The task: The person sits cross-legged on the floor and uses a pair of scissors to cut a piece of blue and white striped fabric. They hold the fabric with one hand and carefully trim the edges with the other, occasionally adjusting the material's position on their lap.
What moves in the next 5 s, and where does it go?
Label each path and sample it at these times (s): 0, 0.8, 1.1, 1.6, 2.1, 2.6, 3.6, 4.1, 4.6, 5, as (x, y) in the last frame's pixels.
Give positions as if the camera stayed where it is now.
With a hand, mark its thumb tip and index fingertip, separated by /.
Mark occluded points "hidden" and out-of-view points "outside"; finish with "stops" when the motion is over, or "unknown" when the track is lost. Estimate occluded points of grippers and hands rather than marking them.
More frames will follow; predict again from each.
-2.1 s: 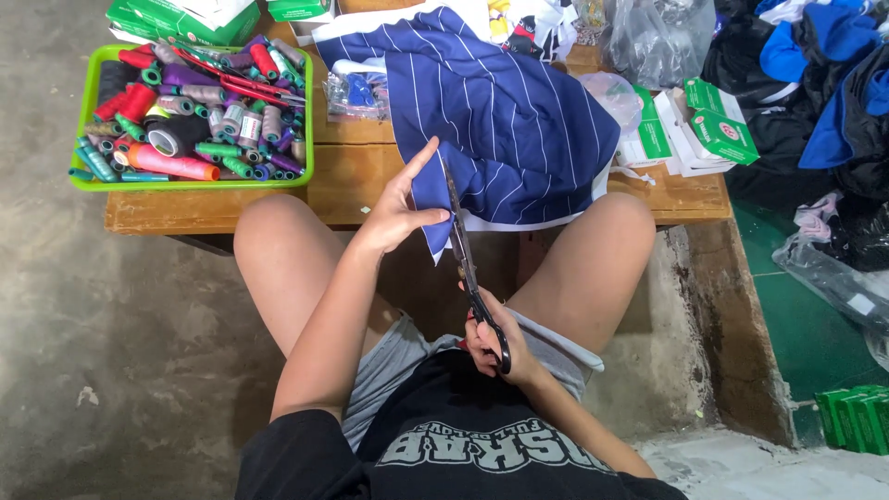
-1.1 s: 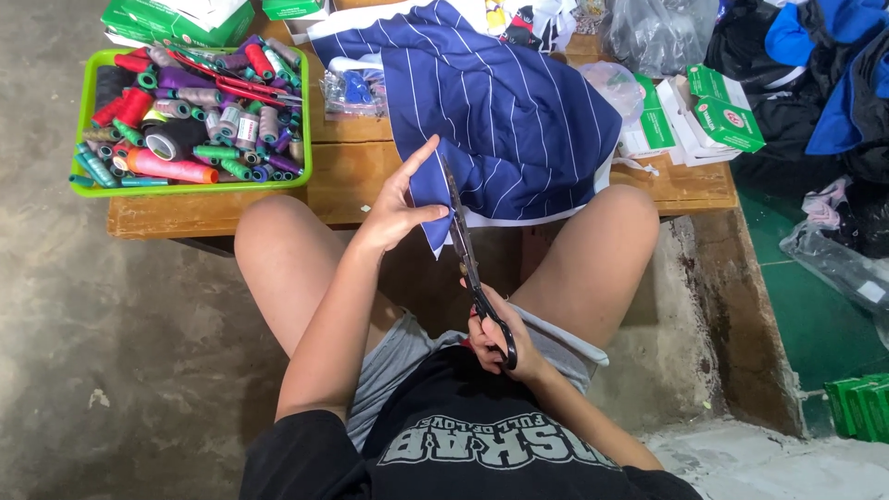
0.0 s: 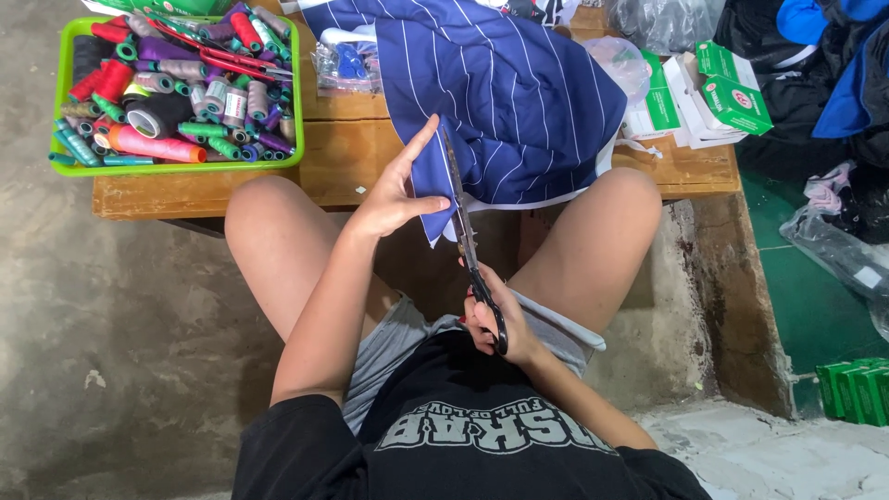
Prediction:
left hand: (447, 205)/(433, 116) (449, 212)/(434, 118) (454, 216)/(433, 118) (458, 222)/(437, 124) (456, 223)/(435, 122) (452, 218)/(434, 119) (435, 187)/(434, 119) (433, 169)/(426, 115) (435, 180)/(424, 114) (438, 190)/(425, 116)

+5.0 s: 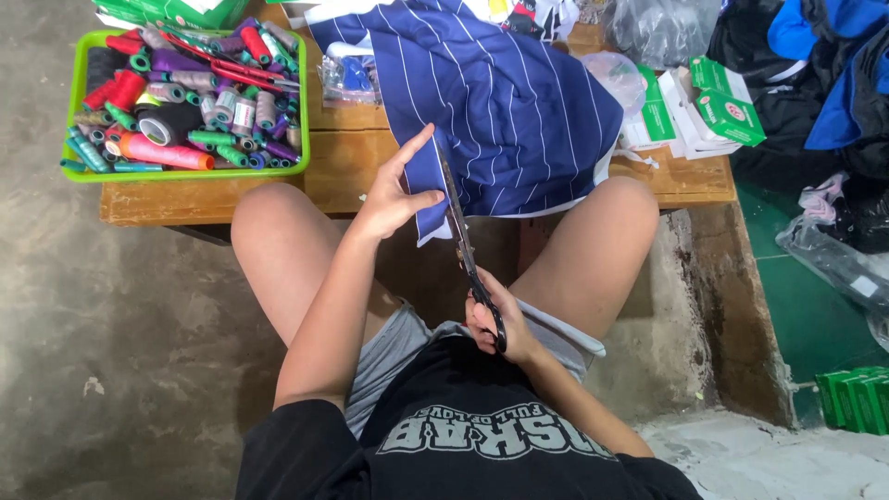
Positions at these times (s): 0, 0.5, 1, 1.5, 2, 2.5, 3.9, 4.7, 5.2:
left hand: (441, 197)/(430, 125) (444, 189)/(428, 124) (452, 204)/(430, 127) (451, 207)/(428, 128) (450, 204)/(428, 124) (451, 208)/(428, 124) (454, 208)/(420, 122) (458, 215)/(426, 124) (460, 217)/(428, 127)

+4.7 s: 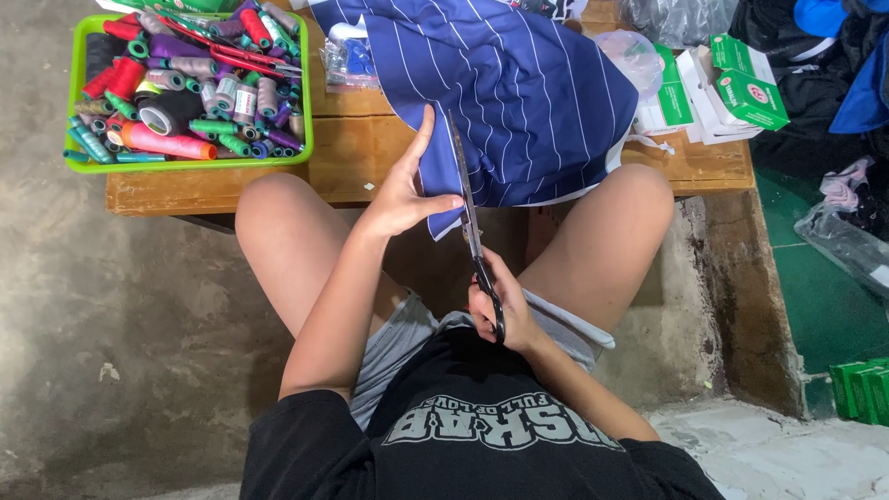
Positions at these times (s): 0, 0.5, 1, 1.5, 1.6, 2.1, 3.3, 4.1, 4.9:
left hand: (463, 205)/(430, 111) (466, 208)/(433, 114) (468, 214)/(439, 115) (470, 214)/(439, 113) (461, 197)/(436, 117) (421, 150)/(427, 112) (447, 189)/(420, 113) (451, 193)/(420, 116) (456, 194)/(425, 110)

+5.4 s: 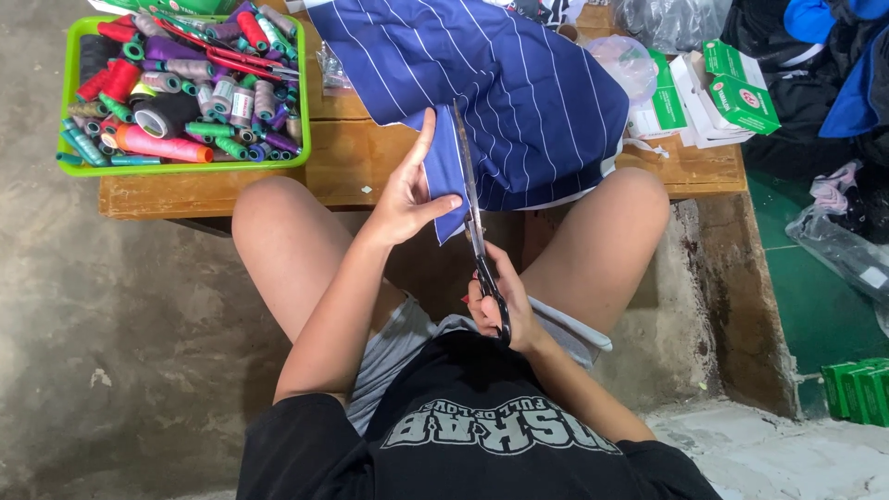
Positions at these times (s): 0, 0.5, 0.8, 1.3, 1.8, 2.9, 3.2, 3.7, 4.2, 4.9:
left hand: (459, 200)/(429, 115) (461, 203)/(430, 113) (458, 198)/(427, 112) (436, 176)/(421, 126) (437, 178)/(424, 127) (460, 194)/(430, 116) (459, 198)/(428, 116) (458, 205)/(430, 119) (453, 207)/(428, 120) (450, 207)/(427, 119)
right hand: (485, 302)/(474, 247) (485, 299)/(475, 246) (482, 293)/(474, 241) (498, 294)/(487, 260) (511, 296)/(486, 264) (500, 295)/(487, 253) stops

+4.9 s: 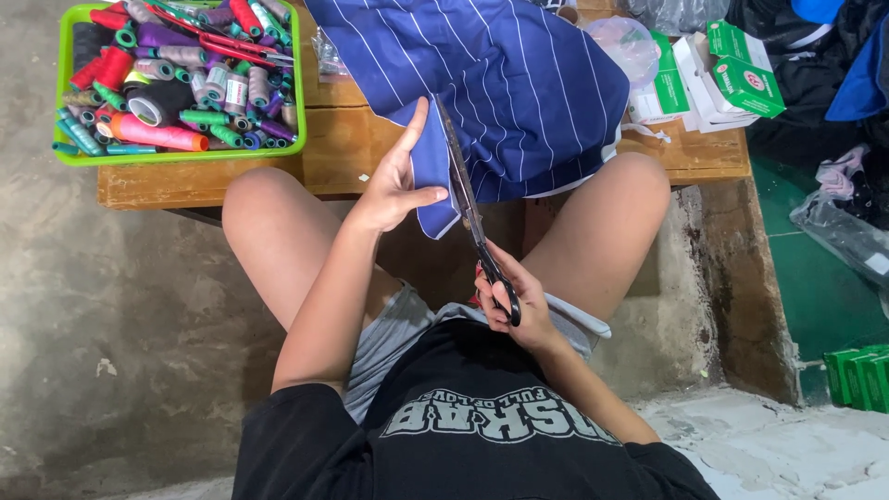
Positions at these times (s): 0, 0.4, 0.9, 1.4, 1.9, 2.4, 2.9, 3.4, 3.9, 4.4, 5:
black-handled scissors: (475, 224) (474, 225) (472, 228) (471, 242) (470, 246) (470, 245) (469, 242) (467, 237) stops
left hand: (446, 194)/(421, 104) (448, 194)/(422, 104) (428, 152)/(419, 108) (413, 134)/(420, 101) (421, 145)/(415, 99) (431, 165)/(420, 102) (435, 175)/(421, 106) (443, 176)/(420, 98) (441, 178)/(413, 94) (440, 181)/(412, 93) (451, 191)/(419, 96)
right hand: (494, 283)/(484, 241) (488, 284)/(484, 242) (489, 286)/(483, 243) (492, 297)/(484, 254) (499, 301)/(485, 258) (498, 302)/(486, 260) (504, 303)/(484, 257) (494, 297)/(481, 251) (489, 295)/(480, 249) stops

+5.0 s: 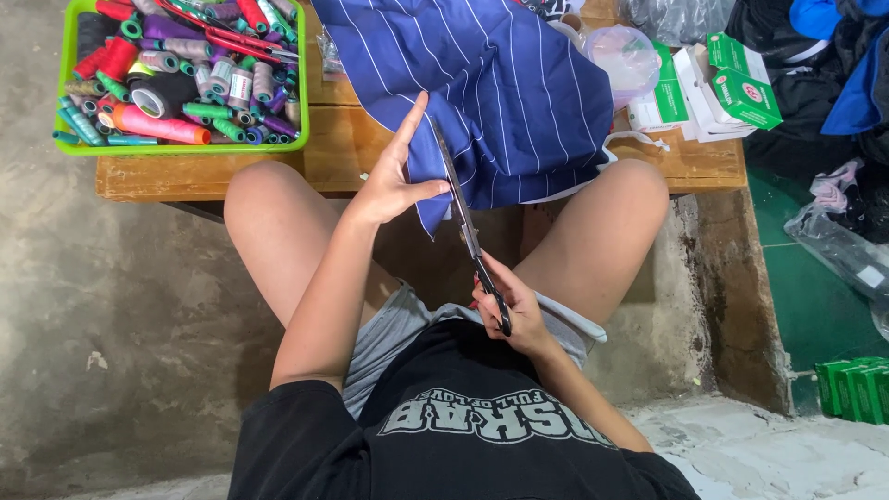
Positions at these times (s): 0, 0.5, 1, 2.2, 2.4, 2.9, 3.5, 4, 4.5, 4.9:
left hand: (453, 190)/(425, 95) (433, 149)/(424, 100) (437, 164)/(424, 99) (450, 183)/(428, 99) (425, 149)/(411, 102) (388, 145)/(405, 180) (365, 109)/(390, 149) (413, 118)/(399, 110) (423, 141)/(426, 105) (413, 143)/(420, 98)
right hand: (484, 295)/(482, 253) (488, 297)/(486, 254) (496, 302)/(484, 257) (481, 293)/(479, 250) (483, 291)/(484, 247) (489, 284)/(490, 245) (491, 283)/(491, 244) (485, 295)/(483, 253) (497, 303)/(484, 258) (503, 303)/(485, 260)

